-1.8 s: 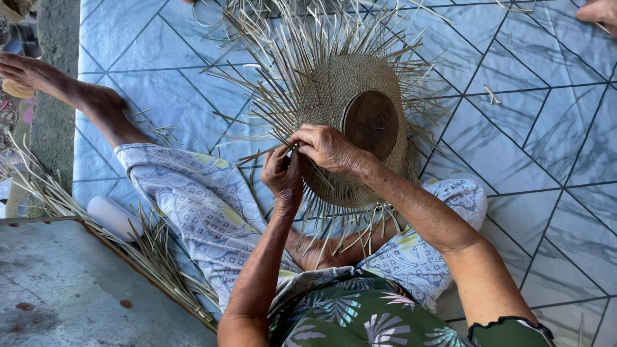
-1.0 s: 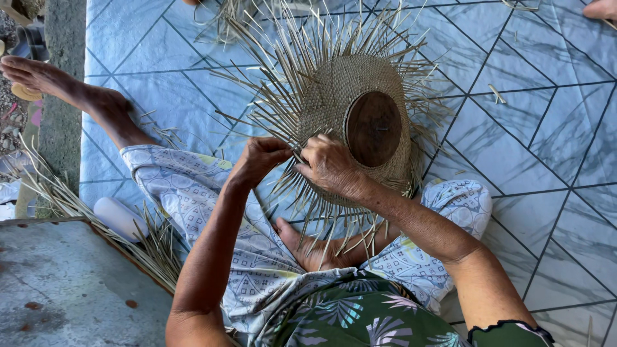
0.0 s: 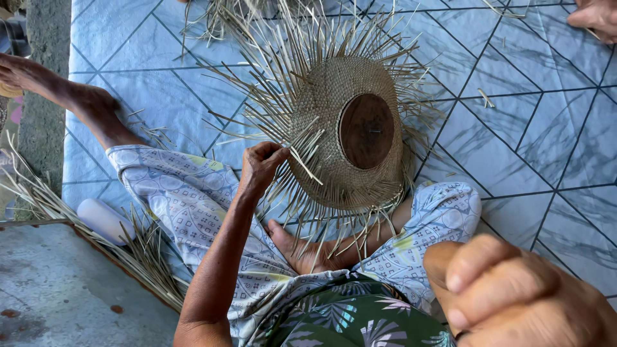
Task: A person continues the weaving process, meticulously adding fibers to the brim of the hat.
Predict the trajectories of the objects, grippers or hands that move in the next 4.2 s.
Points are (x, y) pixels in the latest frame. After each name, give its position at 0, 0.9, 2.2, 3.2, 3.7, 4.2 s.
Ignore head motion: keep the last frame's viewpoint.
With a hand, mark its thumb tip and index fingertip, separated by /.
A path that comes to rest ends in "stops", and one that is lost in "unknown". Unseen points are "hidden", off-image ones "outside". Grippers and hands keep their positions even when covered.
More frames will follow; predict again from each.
left hand: (287, 150)/(283, 159) (285, 152)/(283, 157) (289, 151)/(288, 152) (289, 147)/(292, 146) (292, 144)/(289, 142) (284, 131)/(279, 152)
right hand: (470, 296)/outside (407, 260)/(402, 259) (284, 142)/(281, 143) (289, 142)/(289, 142) (298, 143)/(287, 137) (292, 162)/(290, 149)

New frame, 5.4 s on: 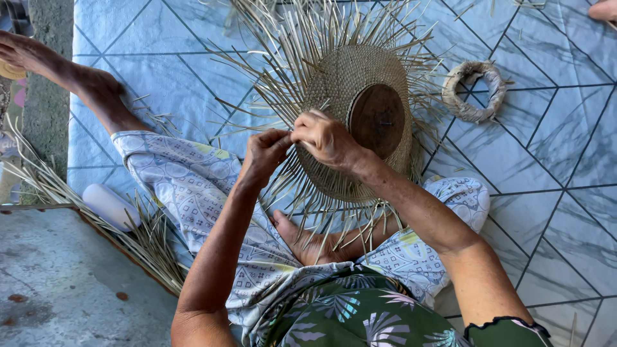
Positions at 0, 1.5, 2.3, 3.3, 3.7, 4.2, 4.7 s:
right hand: (297, 140)/(295, 142) (307, 139)/(296, 127) (297, 152)/(302, 144) (291, 131)/(290, 134) (290, 122)/(287, 122) (292, 120)/(291, 123) (306, 138)/(304, 140)

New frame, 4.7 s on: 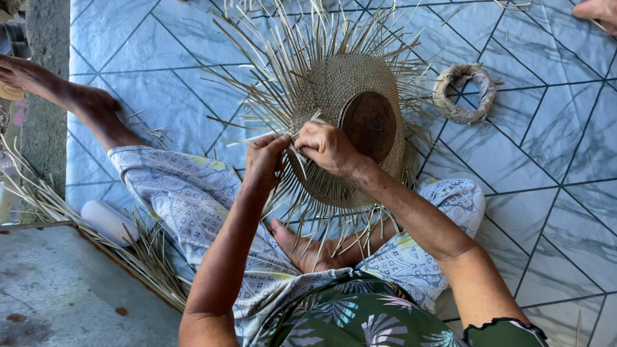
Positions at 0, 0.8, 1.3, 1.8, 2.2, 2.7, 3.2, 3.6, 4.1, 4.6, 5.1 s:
left hand: (288, 140)/(288, 147) (286, 134)/(283, 143) (282, 148)/(284, 142) (282, 143)/(283, 137) (281, 137)/(281, 140) (289, 140)/(284, 141) (286, 136)/(286, 139) (288, 135)/(288, 135) (289, 136)/(283, 135) (284, 118)/(274, 140) (281, 140)/(282, 133)
right hand: (297, 148)/(296, 150) (290, 147)/(292, 141) (282, 151)/(290, 151) (291, 149)/(294, 150) (292, 136)/(286, 132) (290, 133)/(286, 139) (292, 137)/(291, 139) (283, 131)/(284, 126) (296, 137)/(286, 128) (290, 144)/(284, 135) (284, 148)/(291, 149)

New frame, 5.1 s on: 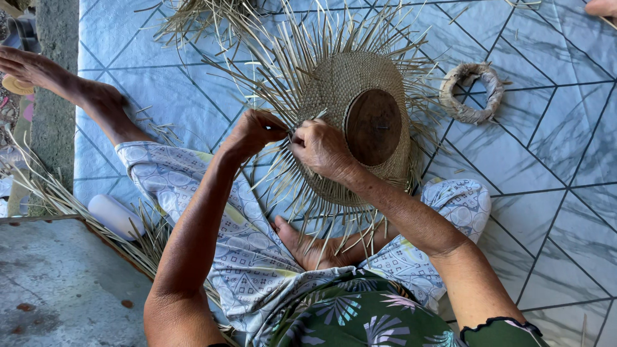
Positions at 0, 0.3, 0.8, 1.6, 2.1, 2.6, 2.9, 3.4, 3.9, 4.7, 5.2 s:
left hand: (287, 136)/(289, 130) (286, 132)/(289, 128) (290, 135)/(290, 130) (290, 131)/(294, 135) (292, 132)/(295, 126) (303, 124)/(297, 126) (297, 130)/(294, 128) (296, 130)/(296, 130) (296, 126)/(288, 130) (287, 128)/(290, 126) (287, 126)/(287, 129)
right hand: (291, 144)/(297, 146) (299, 124)/(306, 121) (283, 130)/(282, 127) (298, 133)/(298, 135) (291, 122)/(291, 119) (300, 129)/(292, 118) (300, 128)/(291, 122) (300, 128)/(289, 122) (293, 142)/(289, 135) (294, 135)/(299, 135) (291, 128)/(284, 122)

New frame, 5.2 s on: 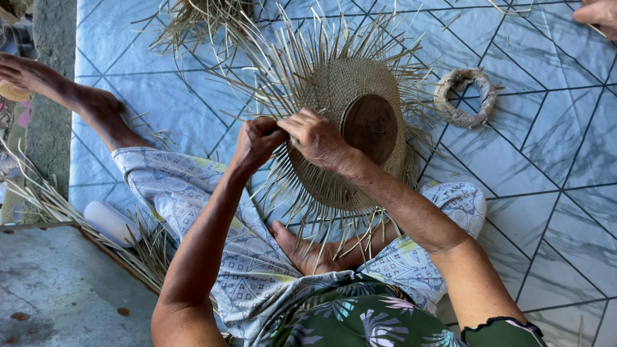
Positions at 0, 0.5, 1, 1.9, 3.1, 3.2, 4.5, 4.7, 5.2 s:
right hand: (287, 133)/(281, 128) (289, 129)/(287, 133) (293, 134)/(291, 136) (296, 130)/(291, 126) (297, 134)/(297, 132) (293, 139)/(298, 137) (284, 122)/(284, 116) (296, 130)/(289, 132) (289, 120)/(288, 117)

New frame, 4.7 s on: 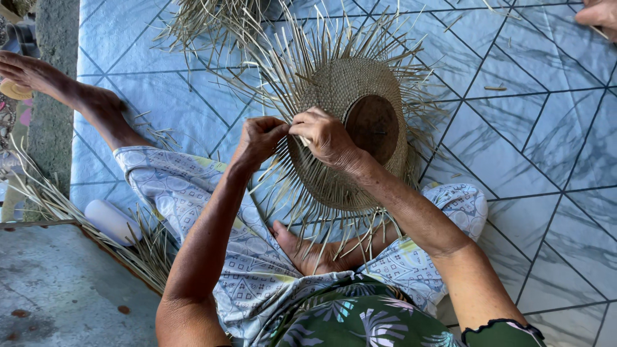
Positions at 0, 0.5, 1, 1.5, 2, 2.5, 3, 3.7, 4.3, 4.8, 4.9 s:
left hand: (290, 129)/(289, 132) (291, 131)/(292, 130) (293, 129)/(294, 129) (298, 125)/(296, 129) (300, 128)/(294, 136) (303, 172)/(302, 178) (310, 179)/(307, 181) (307, 181)/(306, 177) (308, 179)/(305, 187) (304, 182)/(306, 178) (302, 185)/(303, 182)
right hand: (298, 132)/(291, 133) (291, 122)/(290, 119) (291, 115)/(290, 112) (320, 171)/(322, 170) (378, 124)/(379, 133) (376, 120)/(376, 134) (383, 133)/(390, 125) (314, 181)/(304, 172) (301, 212)/(303, 211) (308, 197)/(316, 192) (312, 194)/(320, 193)

